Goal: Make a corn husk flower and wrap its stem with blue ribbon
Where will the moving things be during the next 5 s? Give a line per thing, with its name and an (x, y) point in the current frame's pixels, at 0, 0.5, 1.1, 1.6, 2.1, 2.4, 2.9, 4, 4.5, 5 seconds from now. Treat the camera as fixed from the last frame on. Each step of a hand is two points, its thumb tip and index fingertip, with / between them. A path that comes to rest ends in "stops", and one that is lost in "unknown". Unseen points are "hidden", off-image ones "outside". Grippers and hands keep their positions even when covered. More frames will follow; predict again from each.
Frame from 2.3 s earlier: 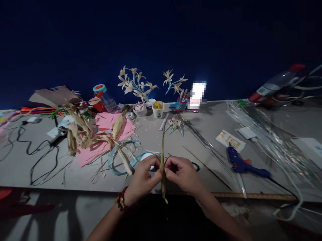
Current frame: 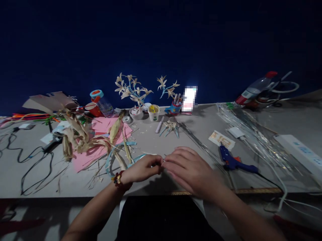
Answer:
thin corn husk strip: (163, 163) (161, 166) (158, 165) (161, 173) (161, 180) (155, 178) (152, 174) (159, 166) (158, 171) (156, 176)
left hand: (163, 169)/(163, 172) (159, 168)/(156, 168) (153, 164)/(158, 163) (152, 165)/(156, 162) (154, 168)/(160, 165) (156, 169)/(163, 167) (153, 173)/(163, 166) (153, 165)/(156, 165) (150, 162)/(151, 169) (150, 167)/(150, 168)
right hand: (174, 169)/(163, 167) (167, 166)/(166, 169) (158, 162)/(160, 170) (158, 162)/(157, 168) (158, 164)/(157, 174) (160, 167)/(159, 175) (160, 167)/(157, 175) (161, 165)/(161, 168) (162, 169)/(161, 172) (162, 174)/(162, 177)

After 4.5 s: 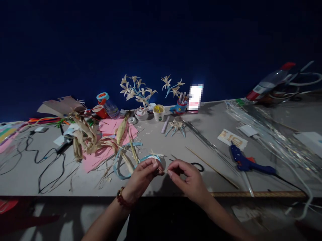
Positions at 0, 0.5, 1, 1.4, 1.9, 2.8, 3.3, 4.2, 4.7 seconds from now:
thin corn husk strip: (166, 172) (164, 177) (164, 177) (164, 175) (163, 175) (165, 172) (167, 169) (171, 164) (175, 163)
left hand: (158, 163)/(158, 170) (157, 167)/(157, 169) (159, 168)/(157, 169) (161, 174)/(159, 174) (161, 177)/(158, 177) (164, 172)/(160, 173) (163, 174)/(160, 173) (162, 168)/(168, 163) (169, 167)/(169, 176)
right hand: (170, 170)/(169, 173) (170, 175)/(170, 178) (171, 175)/(170, 179) (171, 173)/(169, 176) (168, 174)/(166, 175) (169, 170)/(167, 173) (174, 164)/(173, 167) (180, 156)/(179, 159) (185, 153)/(185, 153)

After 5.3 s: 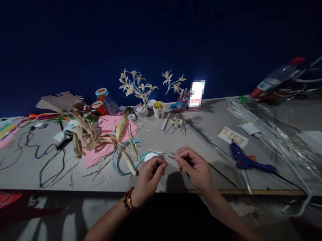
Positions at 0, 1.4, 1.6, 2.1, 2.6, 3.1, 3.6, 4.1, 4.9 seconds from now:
thin corn husk strip: (171, 161) (170, 160) (170, 162) (167, 163) (167, 162) (168, 165) (169, 167) (169, 161) (168, 164)
left hand: (164, 164)/(165, 168) (162, 163)/(163, 161) (161, 162)/(162, 162) (163, 162)/(165, 161) (166, 164)/(166, 163) (164, 162)/(163, 163) (165, 164)/(166, 166) stops
right hand: (177, 156)/(179, 162) (179, 156)/(180, 159) (177, 159)/(179, 164) (170, 164)/(171, 167) (170, 163)/(171, 167) (171, 163)/(172, 166) (175, 163)/(175, 162) (175, 162)/(171, 162) (174, 167)/(165, 163)

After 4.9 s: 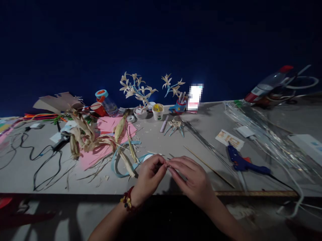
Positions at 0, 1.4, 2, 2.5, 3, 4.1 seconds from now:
left hand: (167, 163)/(166, 169) (172, 167)/(166, 171) (169, 165)/(165, 170) (164, 163)/(162, 167) (161, 161)/(160, 165) (166, 166)/(164, 174)
right hand: (174, 168)/(165, 164) (173, 168)/(170, 171) (171, 165)/(170, 167) (171, 164)/(169, 163) (171, 175)/(172, 176) (172, 171)/(168, 167)

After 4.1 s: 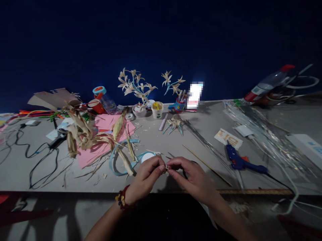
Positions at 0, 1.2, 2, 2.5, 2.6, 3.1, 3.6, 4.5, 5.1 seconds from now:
thin corn husk strip: (167, 169) (167, 169) (169, 170) (172, 166) (172, 166) (172, 167) (173, 167) (174, 169) (172, 170)
left hand: (164, 165)/(163, 173) (165, 169)/(164, 174) (169, 172)/(165, 174) (169, 169)/(165, 172) (169, 169)/(165, 171) (173, 174)/(172, 163) (172, 169)/(173, 165) (172, 170)/(172, 165) (171, 168)/(170, 173)
right hand: (170, 170)/(166, 166) (171, 170)/(166, 167) (173, 167)/(170, 168) (179, 161)/(177, 162) (180, 163)/(177, 163) (177, 165)/(177, 167) (177, 164)/(178, 165) (177, 164)/(178, 165) (177, 172)/(174, 173)

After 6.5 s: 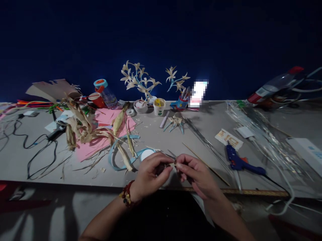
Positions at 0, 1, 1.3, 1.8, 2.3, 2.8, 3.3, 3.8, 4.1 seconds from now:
left hand: (171, 167)/(175, 162) (168, 164)/(170, 165) (168, 163)/(168, 165) (169, 163)/(169, 165) (168, 164)/(167, 167) (166, 164)/(166, 168) (166, 165)/(168, 166) (174, 170)/(175, 168) (169, 168)/(171, 169)

